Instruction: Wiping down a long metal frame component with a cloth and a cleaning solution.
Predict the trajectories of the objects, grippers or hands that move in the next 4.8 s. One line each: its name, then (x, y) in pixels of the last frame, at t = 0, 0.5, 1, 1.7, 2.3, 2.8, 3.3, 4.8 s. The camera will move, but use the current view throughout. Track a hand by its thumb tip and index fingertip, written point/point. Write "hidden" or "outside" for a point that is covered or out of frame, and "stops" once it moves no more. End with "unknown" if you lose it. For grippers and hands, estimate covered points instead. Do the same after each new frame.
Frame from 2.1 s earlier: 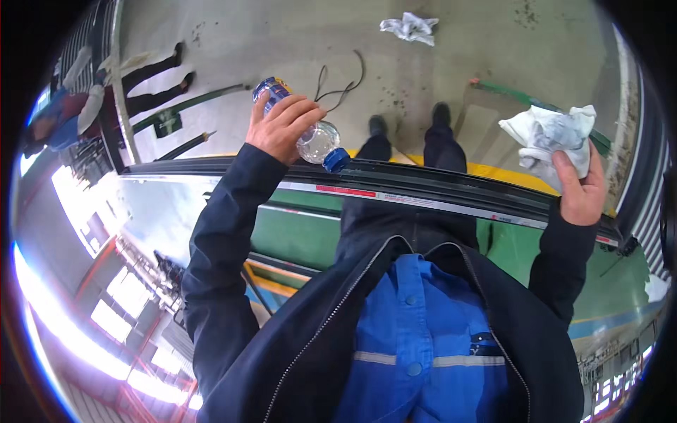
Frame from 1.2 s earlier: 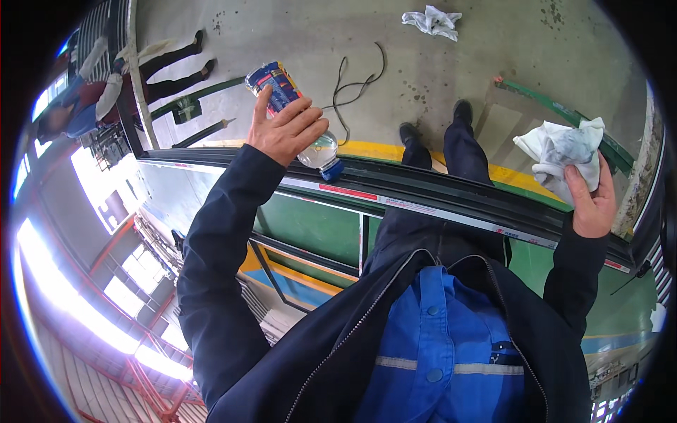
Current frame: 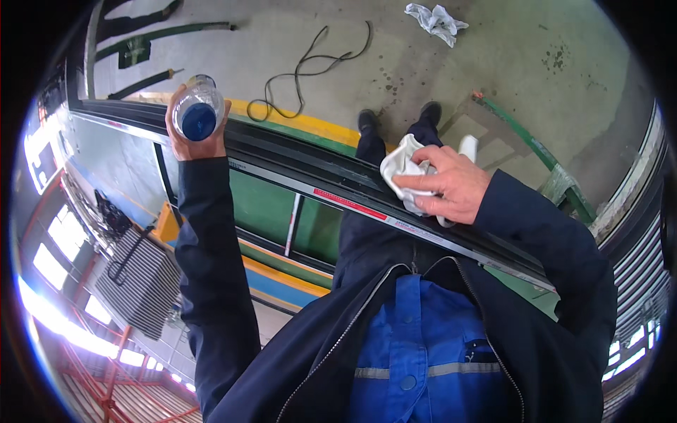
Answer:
clear plastic bottle with blue cap: (199, 106) (200, 108) (206, 104) (209, 94) (202, 101) (208, 97) (195, 103) (196, 96)
white wiping cloth: (421, 173) (431, 179) (399, 164) (408, 163) (404, 166) (430, 177) (454, 198) (407, 161)
left hand: (207, 107)/(184, 89) (231, 109)/(188, 88) (238, 100)/(195, 82) (193, 109)/(201, 81) (185, 106)/(190, 83) (203, 96)/(204, 78) (180, 103)/(187, 82) (171, 106)/(182, 87)
right hand: (422, 199)/(401, 178) (425, 212)/(402, 193) (393, 187)/(375, 175) (399, 182)/(384, 172) (404, 195)/(385, 180) (425, 198)/(408, 185) (459, 228)/(436, 217) (408, 209)/(396, 200)

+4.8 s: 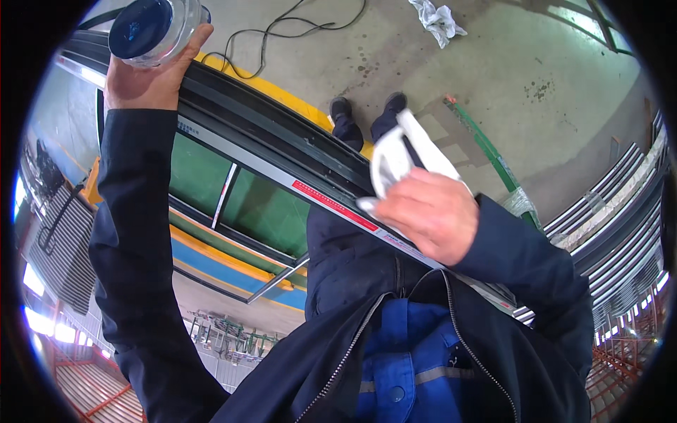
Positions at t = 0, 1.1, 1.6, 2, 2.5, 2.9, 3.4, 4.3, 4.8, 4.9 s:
clear plastic bottle with blue cap: (161, 25) (159, 30) (168, 30) (169, 31) (157, 32) (177, 29) (163, 36) (164, 38) stops
white wiping cloth: (407, 166) (391, 167) (382, 156) (388, 156) (377, 163) (370, 144) (405, 170) (408, 158) (375, 147) (388, 153)
left hand: (127, 33)/(149, 12) (127, 41)/(150, 16) (144, 34)/(156, 16) (190, 36)/(166, 13) (128, 40)/(147, 21) (180, 29)/(176, 7) (192, 31)/(170, 7) (204, 41)/(170, 14) (197, 44)/(163, 16) (200, 45)/(165, 17)
right hand: (395, 220)/(386, 208) (373, 207)/(369, 200) (372, 207)/(365, 197) (376, 207)/(368, 197) (370, 210)/(360, 202) (352, 200)/(349, 191) (385, 221)/(379, 213) (389, 207)/(377, 193) (381, 210)/(339, 186) (393, 214)/(351, 193)

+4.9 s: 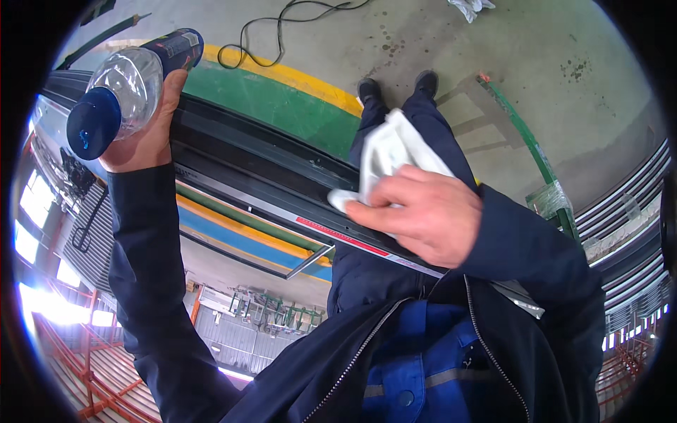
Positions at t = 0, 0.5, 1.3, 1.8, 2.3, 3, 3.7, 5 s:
clear plastic bottle with blue cap: (135, 82) (132, 88) (134, 84) (131, 83) (134, 85) (136, 86) (137, 80) (158, 58)
white wiping cloth: (396, 161) (389, 158) (360, 135) (360, 140) (375, 136) (417, 162) (386, 121) (377, 129)
left hand: (174, 74)/(132, 55) (154, 78)/(129, 55) (98, 102)/(113, 55) (169, 71)/(129, 49) (90, 97)/(122, 43) (116, 69)/(127, 55) (91, 106)/(116, 53) (199, 54)/(168, 36)
right hand: (403, 227)/(355, 210) (388, 216)/(349, 206) (361, 201)/(334, 200) (360, 198)/(335, 199) (374, 200)/(352, 199) (414, 216)/(391, 213) (373, 193)/(347, 175) (358, 168)/(371, 164)

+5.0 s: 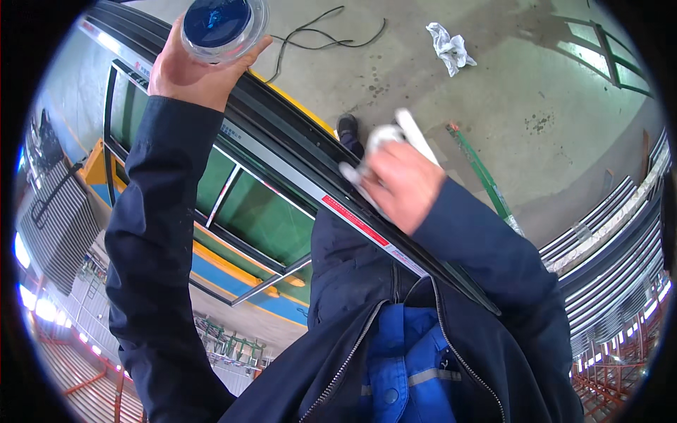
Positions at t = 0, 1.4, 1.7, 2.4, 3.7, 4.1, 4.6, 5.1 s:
clear plastic bottle with blue cap: (224, 25) (232, 26) (236, 30) hidden (242, 32) (244, 33) (225, 38) hidden
white wiping cloth: (389, 150) (358, 155) (390, 187) (364, 160) (386, 184) (417, 213) (438, 182) (434, 180)
left hand: (266, 40)/(238, 11) (275, 32)/outside (268, 31)/outside unknown
right hand: (367, 179)/(380, 177) (348, 153)/(378, 147) (373, 175)/(399, 174) (352, 151)/(375, 153) (374, 160)/(377, 163) (407, 198)/(409, 197) (415, 209)/(419, 206) (417, 202)/(424, 198)

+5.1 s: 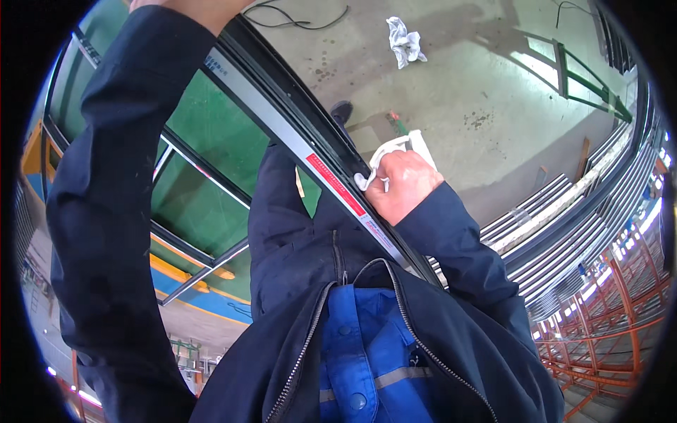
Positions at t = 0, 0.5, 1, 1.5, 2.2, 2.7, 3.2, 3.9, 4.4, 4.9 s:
white wiping cloth: (397, 157) (393, 154) (373, 124) (368, 118) (410, 195) (374, 133) (361, 129) (388, 139) (389, 183) (389, 171)
right hand: (378, 178)/(385, 174) (376, 173)/(385, 171) (356, 149)/(367, 146) (348, 148)/(361, 143) (386, 209)/(397, 209) (345, 157)/(358, 155) (340, 157)/(351, 151) (382, 160)/(379, 142) (379, 233)/(364, 210) (370, 217)/(355, 198)

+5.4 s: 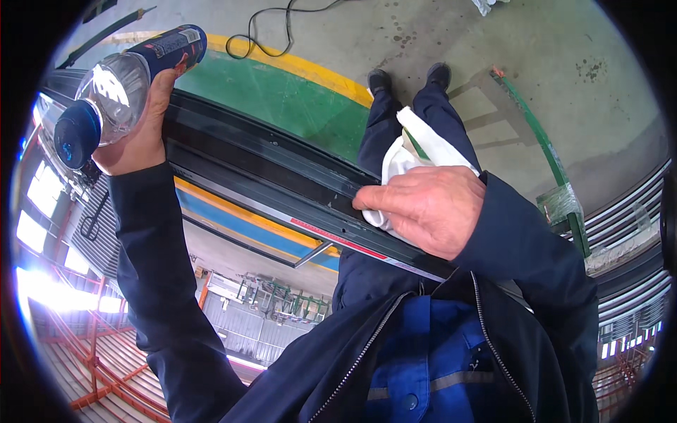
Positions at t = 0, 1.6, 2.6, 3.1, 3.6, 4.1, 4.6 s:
white wiping cloth: (417, 162) (394, 143) (384, 129) (386, 130) (410, 125) (397, 109) (402, 118)
right hand: (395, 217)/(364, 203) (389, 204)/(350, 200) (383, 202)/(339, 197) (383, 201)/(338, 196) (405, 207)/(365, 208) (385, 210)/(355, 206) (377, 220)/(377, 209)

